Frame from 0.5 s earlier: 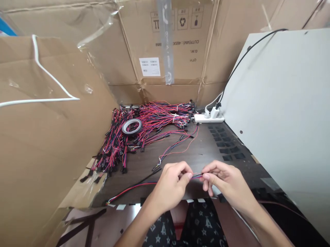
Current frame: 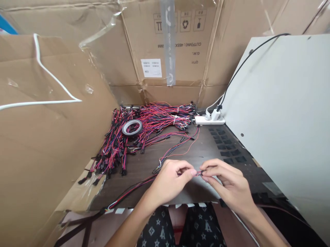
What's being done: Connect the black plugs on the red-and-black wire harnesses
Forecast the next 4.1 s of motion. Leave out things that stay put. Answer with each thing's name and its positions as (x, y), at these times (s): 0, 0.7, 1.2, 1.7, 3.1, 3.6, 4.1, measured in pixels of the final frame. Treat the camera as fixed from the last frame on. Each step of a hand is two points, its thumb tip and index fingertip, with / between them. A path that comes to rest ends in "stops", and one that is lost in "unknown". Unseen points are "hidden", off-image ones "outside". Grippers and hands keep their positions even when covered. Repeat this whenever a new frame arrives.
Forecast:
left hand: (196, 171)/(197, 176) (195, 174)/(201, 183) (194, 177)/(197, 182) (193, 179)/(196, 182) (193, 175)/(195, 180) (194, 178)/(196, 182) (192, 174)/(192, 180)
right hand: (206, 176)/(204, 179) (206, 173)/(205, 181) (204, 173)/(206, 182) (201, 176)/(203, 183) (201, 178)/(202, 183) (201, 179)/(204, 186) (196, 170)/(197, 176)

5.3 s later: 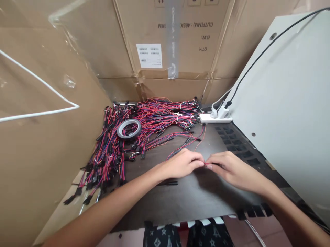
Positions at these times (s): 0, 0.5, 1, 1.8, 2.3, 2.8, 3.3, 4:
red-and-black wire harness with black plugs: (205, 164) (197, 170) (177, 168) (175, 165) (178, 166) (178, 165) (178, 167) (178, 164)
small strip of black tape: hidden hidden hidden hidden (177, 155) (176, 152) (174, 153) (183, 148)
left hand: (204, 164)/(205, 168) (194, 172)/(196, 177) (177, 170)/(175, 174) (174, 168)/(173, 172) (176, 169)/(176, 173) (176, 167)/(177, 170) (175, 169)/(176, 171) (177, 167)/(174, 169)
right hand: (207, 164)/(206, 172) (197, 170)/(198, 178) (173, 185)/(168, 180) outside/(105, 246) (181, 166)/(175, 157) (179, 165)/(174, 155) (179, 168)/(172, 154) (182, 162)/(184, 148)

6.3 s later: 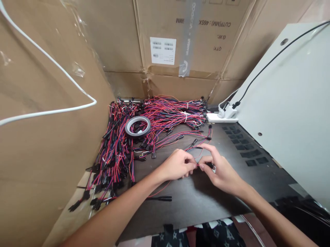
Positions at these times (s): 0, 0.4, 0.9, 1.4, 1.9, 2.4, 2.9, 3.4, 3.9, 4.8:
red-and-black wire harness with black plugs: (198, 165) (200, 168) (204, 168) (202, 172) (203, 171) (201, 168) (202, 165) (200, 170) stops
small strip of black tape: (198, 147) (204, 149) (210, 147) (199, 154) (206, 148) (208, 146) (207, 146) (187, 152) (196, 149) (195, 151)
left hand: (195, 166)/(196, 172) (204, 173)/(198, 175) (204, 173)/(203, 173) (203, 174)/(200, 175) (207, 176)/(199, 175) (199, 173)/(196, 172) (203, 169)/(199, 171) (194, 171)/(199, 175) (197, 171)/(198, 175) (197, 170)/(199, 174)
right hand: (201, 164)/(196, 148) (207, 164)/(203, 149) (214, 163)/(210, 148) (206, 170)/(198, 155) (211, 165)/(206, 149) (211, 162)/(207, 147) (212, 161)/(207, 146) (208, 172)/(191, 153) (208, 172)/(194, 149) (204, 172)/(194, 152)

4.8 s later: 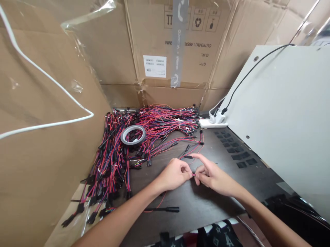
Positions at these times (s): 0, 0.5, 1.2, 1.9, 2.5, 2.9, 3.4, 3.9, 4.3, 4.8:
small strip of black tape: (189, 156) (197, 169) (196, 172) (194, 159) (200, 156) (201, 169) (197, 174) (195, 173) (194, 169) (195, 167)
left hand: (191, 175)/(193, 179) (189, 176)/(191, 180) (190, 176)/(191, 181) (190, 176)/(191, 178) (191, 178)/(190, 178) (190, 177)/(190, 179) (190, 175)/(189, 178) (190, 175)/(190, 178) (191, 173)/(190, 176) (192, 171)/(190, 173)
right hand: (198, 177)/(188, 158) (199, 171)/(199, 174) (197, 175)/(197, 176) (199, 174)/(194, 160) (204, 173)/(201, 158) (201, 172)/(200, 172) (197, 178)/(198, 179) (196, 177)/(196, 178) (194, 172)/(195, 172) (194, 171)/(196, 171)

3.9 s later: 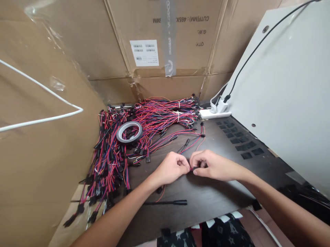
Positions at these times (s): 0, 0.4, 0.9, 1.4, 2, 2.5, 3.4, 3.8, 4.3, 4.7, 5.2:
small strip of black tape: (194, 168) (194, 164) (195, 162) (193, 162) (193, 163) (191, 161) (192, 164) (193, 167) (193, 168) (195, 169) (195, 163)
left hand: (190, 171)/(189, 173) (190, 169)/(190, 171) (191, 167)/(189, 169) (190, 166)/(191, 169) (188, 168)/(191, 172) (188, 166)/(191, 171) (192, 167)/(191, 172) (190, 165)/(189, 170) (192, 168)/(191, 173) (193, 169)/(190, 172) (194, 165)/(192, 169)
right hand: (196, 172)/(196, 174) (194, 167)/(195, 168) (194, 167)/(196, 166) (193, 166)/(194, 166) (194, 167)/(194, 166) (193, 164)/(187, 156) (194, 160)/(191, 167) (192, 161)/(193, 171) (198, 164)/(192, 165) (197, 168)/(193, 169) (198, 163)/(196, 167)

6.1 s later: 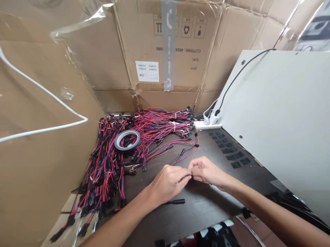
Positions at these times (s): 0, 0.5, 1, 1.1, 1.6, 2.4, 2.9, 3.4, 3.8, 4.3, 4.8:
left hand: (189, 177)/(192, 178) (191, 176)/(187, 183) (193, 174)/(190, 180) (192, 174)/(190, 180) (189, 176)/(191, 176) (187, 170)/(188, 178) (189, 173)/(188, 179) (188, 178)/(187, 184) (187, 176)/(182, 182) (188, 173)/(183, 182) (187, 185)/(192, 174)
right hand: (190, 173)/(191, 177) (197, 174)/(190, 176) (197, 174)/(194, 181) (194, 172)/(192, 178) (191, 176)/(193, 177) (192, 173)/(190, 179) (191, 174)/(189, 177) (214, 161)/(211, 168) (227, 153)/(220, 154) (242, 147)/(229, 148) (250, 148)/(239, 148)

